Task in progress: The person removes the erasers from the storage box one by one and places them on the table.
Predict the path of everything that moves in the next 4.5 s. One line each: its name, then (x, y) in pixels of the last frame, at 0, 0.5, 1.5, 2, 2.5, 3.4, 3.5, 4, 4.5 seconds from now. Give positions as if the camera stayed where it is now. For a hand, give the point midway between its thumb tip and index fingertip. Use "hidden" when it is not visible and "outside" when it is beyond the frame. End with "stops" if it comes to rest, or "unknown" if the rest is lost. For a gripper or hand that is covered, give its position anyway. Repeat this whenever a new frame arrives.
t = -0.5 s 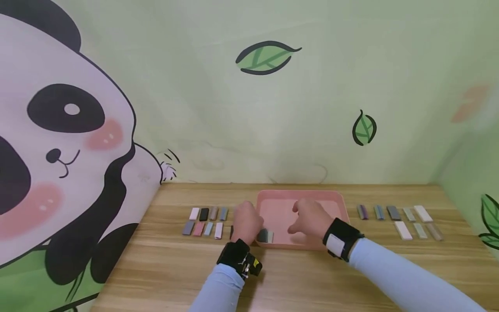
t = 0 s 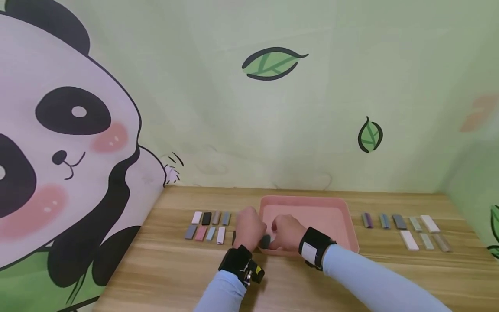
pale gray-green eraser: (272, 238) (274, 237) (276, 234) (292, 231) (343, 212) (390, 240) stops
right hand: (266, 233) (264, 236) (271, 231) (287, 225) (334, 207) (376, 228) (376, 229) (375, 230) (375, 223)

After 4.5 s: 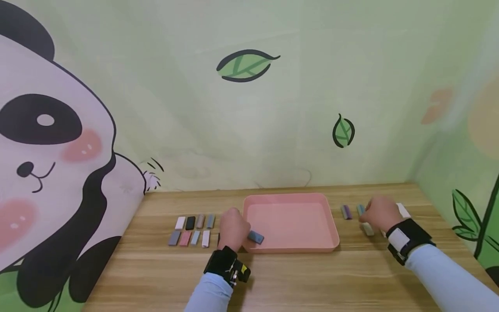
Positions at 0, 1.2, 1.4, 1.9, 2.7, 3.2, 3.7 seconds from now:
blue-gray eraser: (256, 237) (252, 235) (252, 235) (265, 228) (285, 217) (329, 195) (352, 220)
right hand: (352, 214) (247, 230) (247, 231) (246, 232) (279, 216) (319, 196) (339, 213)

